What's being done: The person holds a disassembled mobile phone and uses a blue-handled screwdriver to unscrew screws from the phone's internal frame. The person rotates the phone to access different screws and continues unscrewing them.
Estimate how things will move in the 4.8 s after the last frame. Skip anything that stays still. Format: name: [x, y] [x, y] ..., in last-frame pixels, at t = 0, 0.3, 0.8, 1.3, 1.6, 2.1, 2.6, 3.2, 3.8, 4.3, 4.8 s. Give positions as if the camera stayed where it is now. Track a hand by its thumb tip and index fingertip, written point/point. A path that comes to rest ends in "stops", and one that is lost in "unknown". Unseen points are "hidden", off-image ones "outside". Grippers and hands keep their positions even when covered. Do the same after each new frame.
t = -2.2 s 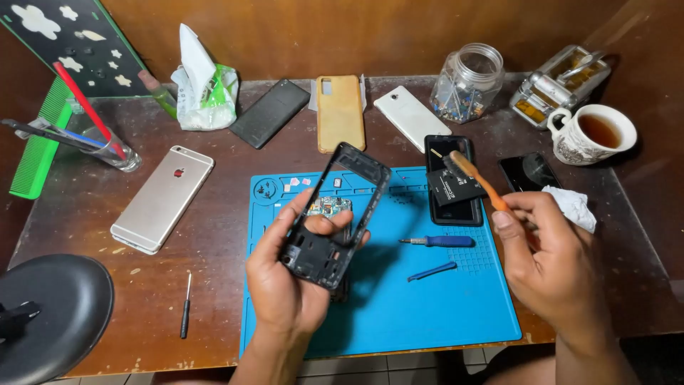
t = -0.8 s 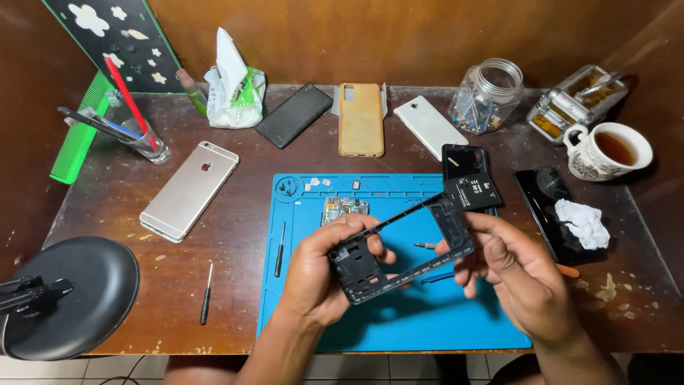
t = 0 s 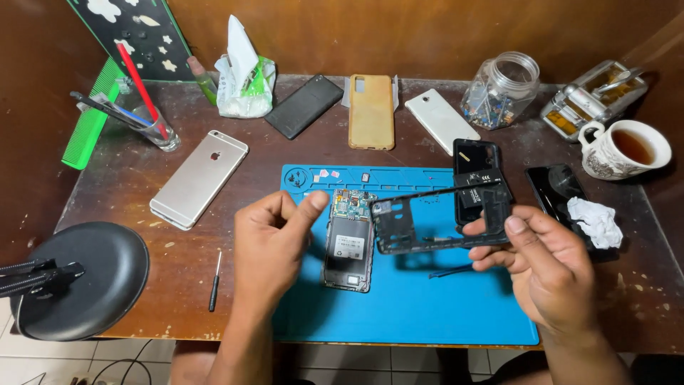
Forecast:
black plastic phone frame: [442, 217] [480, 193] [481, 196] [472, 197] [472, 194] [475, 185] [431, 216] [397, 235] [392, 237] stops
opened phone body with white label: [349, 240] [349, 240] [363, 236] [357, 234] [361, 237] [405, 244] [395, 241] [386, 238] [385, 238] [380, 243] [377, 242]
left hand: [322, 196]/[291, 239] [393, 261]/[328, 187] [373, 263]/[329, 176] [372, 267]/[328, 175] [345, 242]/[352, 205] [396, 253]/[389, 223] [371, 232]/[392, 219] [359, 222]/[382, 216] stops
right hand: [513, 224]/[490, 219] [551, 210]/[529, 210] [551, 213]/[527, 211] [543, 213]/[518, 209] [541, 212]/[517, 207] [502, 258]/[511, 229] [453, 281]/[459, 254] [419, 300]/[417, 276] [413, 298]/[407, 277] [419, 299]/[419, 279] [416, 302]/[409, 284]

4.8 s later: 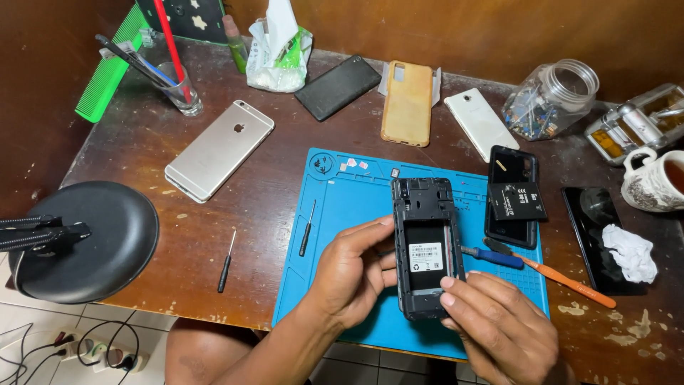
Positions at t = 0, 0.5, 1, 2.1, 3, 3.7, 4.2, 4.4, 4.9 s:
black plastic phone frame: [429, 248] [426, 246] [433, 258] [465, 303] [457, 316] [448, 324] [456, 308] [453, 309] [445, 287]
opened phone body with white label: [425, 250] [425, 249] [432, 262] [463, 307] [455, 320] [446, 328] [454, 310] [452, 312] [443, 290]
left hand: [394, 222]/[414, 222] [387, 218]/[408, 223] [415, 236]/[435, 237] [456, 281]/[472, 261] [450, 279]/[441, 301] [440, 274]/[430, 304] [438, 261]/[437, 294] [444, 266]/[431, 298] [430, 245]/[429, 278]
right hand: [447, 316]/[445, 297] [444, 319]/[439, 295] [474, 307]/[486, 271] [506, 271]/[502, 255] [500, 275]/[493, 266] [494, 277]/[484, 258] [500, 259]/[488, 284] [498, 258]/[486, 283] [474, 264]/[477, 288]

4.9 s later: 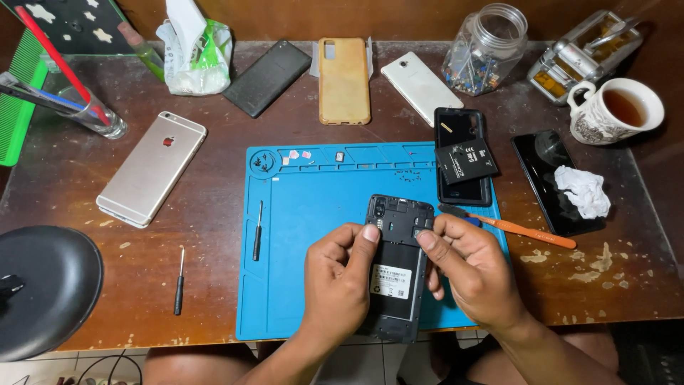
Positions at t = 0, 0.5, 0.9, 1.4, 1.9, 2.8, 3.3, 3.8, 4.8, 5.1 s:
black plastic phone frame: [394, 266] [370, 233] [410, 202] [411, 201] [401, 225] [399, 280] [410, 291] [407, 291] [391, 266] [382, 250]
opened phone body with white label: [393, 269] [370, 237] [410, 204] [411, 205] [403, 229] [399, 284] [408, 298] [407, 289] [391, 270] [382, 255]
left hand: [372, 227]/[377, 260] [336, 198]/[357, 221] [392, 247]/[376, 283] [395, 260]/[383, 270] [405, 272]/[376, 292] [377, 246]/[360, 273] [400, 275]/[400, 257] [391, 293]/[393, 285] [378, 236]/[383, 227] [373, 236]/[374, 246]
right hand: [421, 237]/[429, 260] [394, 274]/[402, 301] [436, 239]/[436, 270] [441, 239]/[442, 272] [430, 244]/[415, 247] [430, 260]/[451, 290] [445, 276]/[429, 277] [433, 299]/[425, 277] [420, 229]/[429, 256] [412, 228]/[419, 257]

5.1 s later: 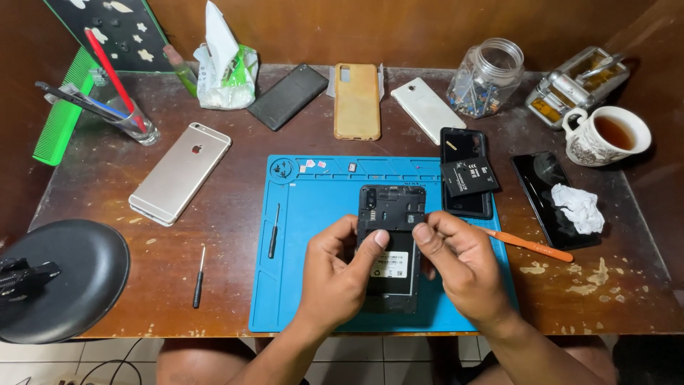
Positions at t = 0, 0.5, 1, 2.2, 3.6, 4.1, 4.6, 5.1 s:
black plastic phone frame: [390, 247] [410, 233] [404, 212] [382, 207] [331, 238] [339, 241] [344, 242] [350, 244]
opened phone body with white label: [390, 251] [410, 237] [404, 215] [383, 211] [333, 242] [340, 244] [345, 245] [351, 247]
blue-handled screwdriver: [446, 227] [446, 227] [446, 227] [446, 227] [451, 222] [489, 178] [429, 146] [449, 155]
left hand: [382, 233]/[383, 243] [387, 239]/[387, 269] [391, 245]/[398, 238] [391, 246]/[384, 222] [360, 224]/[341, 203] [359, 221]/[346, 195] [355, 217]/[344, 197] [361, 222]/[346, 201]
right hand: [418, 228]/[424, 256] [437, 213]/[454, 250] [435, 223]/[416, 251] [421, 242]/[407, 266] [454, 232]/[449, 219] [509, 191]/[499, 177] [430, 153]/[424, 148] [444, 167]/[442, 163]

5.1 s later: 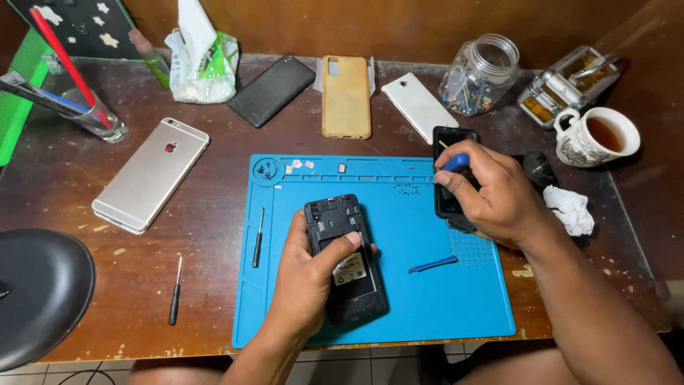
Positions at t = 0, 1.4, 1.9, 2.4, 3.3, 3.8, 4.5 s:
opened phone body with white label: [345, 261] [346, 263] [345, 262] [346, 262] [345, 262] [357, 268] [355, 268]
blue-handled screwdriver: [453, 164] [425, 232] [422, 226] [425, 235] [448, 222] [433, 218] [426, 218]
left hand: [356, 235]/[339, 209] [368, 242]/[365, 223] [366, 240]/[367, 235] [367, 243]/[368, 244] [365, 243]/[345, 203] [361, 240]/[350, 207] [360, 239]/[350, 211]
right hand: [443, 173]/[440, 168] [427, 246]/[421, 223] [424, 236]/[416, 218] [422, 246]/[417, 229] [442, 238]/[443, 212] [423, 230]/[427, 207] [415, 230]/[421, 208]

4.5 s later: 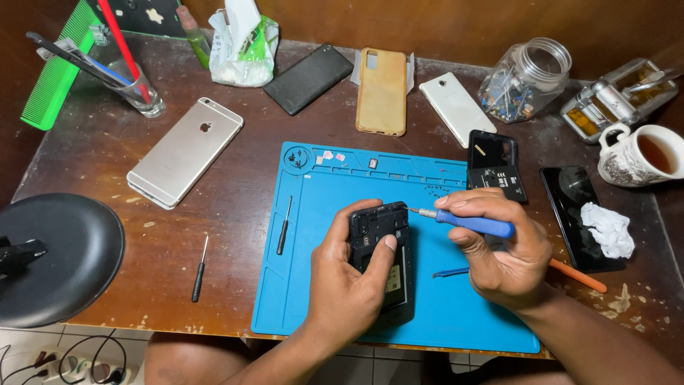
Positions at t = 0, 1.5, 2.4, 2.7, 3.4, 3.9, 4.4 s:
blue-handled screwdriver: [466, 222] [423, 212] [443, 218] [431, 220] [438, 223] [436, 218] [433, 218]
right hand: [452, 233]/[459, 211] [440, 216]/[423, 205] [450, 228]/[435, 194] [434, 239]/[438, 212] [440, 235]/[436, 205] [436, 231]/[450, 205] [455, 236]/[442, 209]

